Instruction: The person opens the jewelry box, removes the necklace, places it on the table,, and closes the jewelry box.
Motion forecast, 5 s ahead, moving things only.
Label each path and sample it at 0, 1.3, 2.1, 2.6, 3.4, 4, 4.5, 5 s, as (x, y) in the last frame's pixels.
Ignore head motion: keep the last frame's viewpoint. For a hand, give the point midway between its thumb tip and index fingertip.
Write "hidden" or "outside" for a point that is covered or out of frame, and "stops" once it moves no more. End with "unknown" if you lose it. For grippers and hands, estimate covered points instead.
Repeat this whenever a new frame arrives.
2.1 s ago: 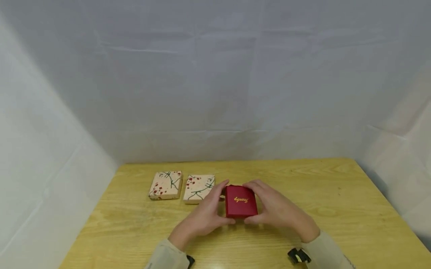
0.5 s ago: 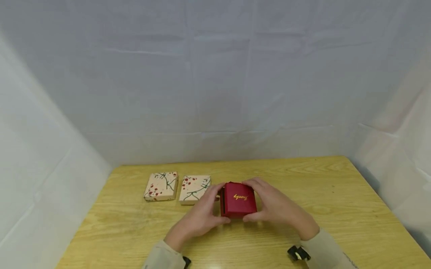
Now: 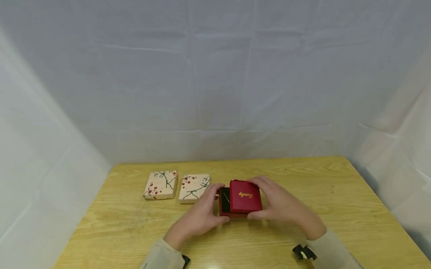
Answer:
red jewelry box lid with gold lettering: (245, 196) (272, 198) (296, 211) (311, 217) (322, 227) (325, 229) stops
red jewelry box base: (231, 208) (232, 210) (232, 217) (231, 219) (231, 221) stops
black foam insert: (226, 200) (232, 208) (232, 215) (231, 217) (231, 219) (230, 221) stops
silver pendant necklace: hidden (233, 212) (232, 219) (232, 221) (232, 223) (231, 224) stops
left hand: (221, 198) (219, 206) (219, 212) (220, 215) (219, 217) (219, 220) (219, 222) (218, 223)
right hand: (240, 196) (266, 195) (288, 209) (301, 216) (313, 224) (315, 227) stops

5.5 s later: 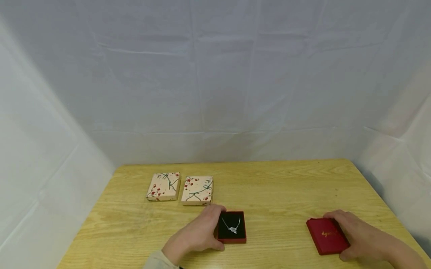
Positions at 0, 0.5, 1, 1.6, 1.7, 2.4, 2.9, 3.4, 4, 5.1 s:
right hand: (321, 232) (318, 232) (305, 219) (269, 207) (263, 208) (238, 215) (233, 218) stops

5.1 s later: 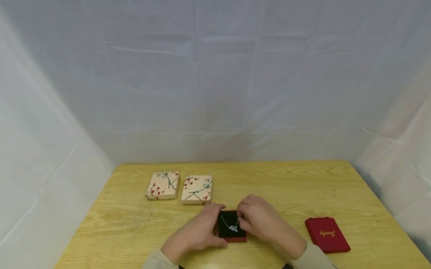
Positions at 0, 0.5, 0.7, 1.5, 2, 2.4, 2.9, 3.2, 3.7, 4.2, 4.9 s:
black foam insert: (231, 224) (231, 223) (231, 221) (234, 214) (235, 211) (235, 211) (235, 210) (232, 209) stops
silver pendant necklace: (233, 228) (233, 225) (234, 223) (237, 217) (237, 214) (237, 213) stops
left hand: (222, 221) (220, 220) (220, 220) (222, 222) (223, 209) stops
right hand: (233, 215) (233, 214) (235, 212) (238, 205) (238, 202) (238, 202) (237, 201) (235, 199) (229, 213) (229, 214) (230, 209)

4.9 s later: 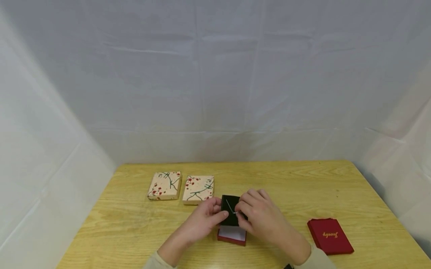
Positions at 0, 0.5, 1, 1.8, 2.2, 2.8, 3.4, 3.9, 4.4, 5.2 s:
black foam insert: (232, 211) (235, 214) (236, 215) (238, 218) (238, 218) (239, 218) (239, 218) (239, 218) (237, 216) (236, 214)
silver pendant necklace: (236, 213) (234, 205) (233, 198) (228, 191) (227, 190) (229, 189) (232, 189) (236, 189) (242, 187) (252, 185)
right hand: (231, 210) (231, 202) (229, 195) (222, 189) (221, 188) (223, 188) (227, 188) (231, 188) (236, 187) (246, 184)

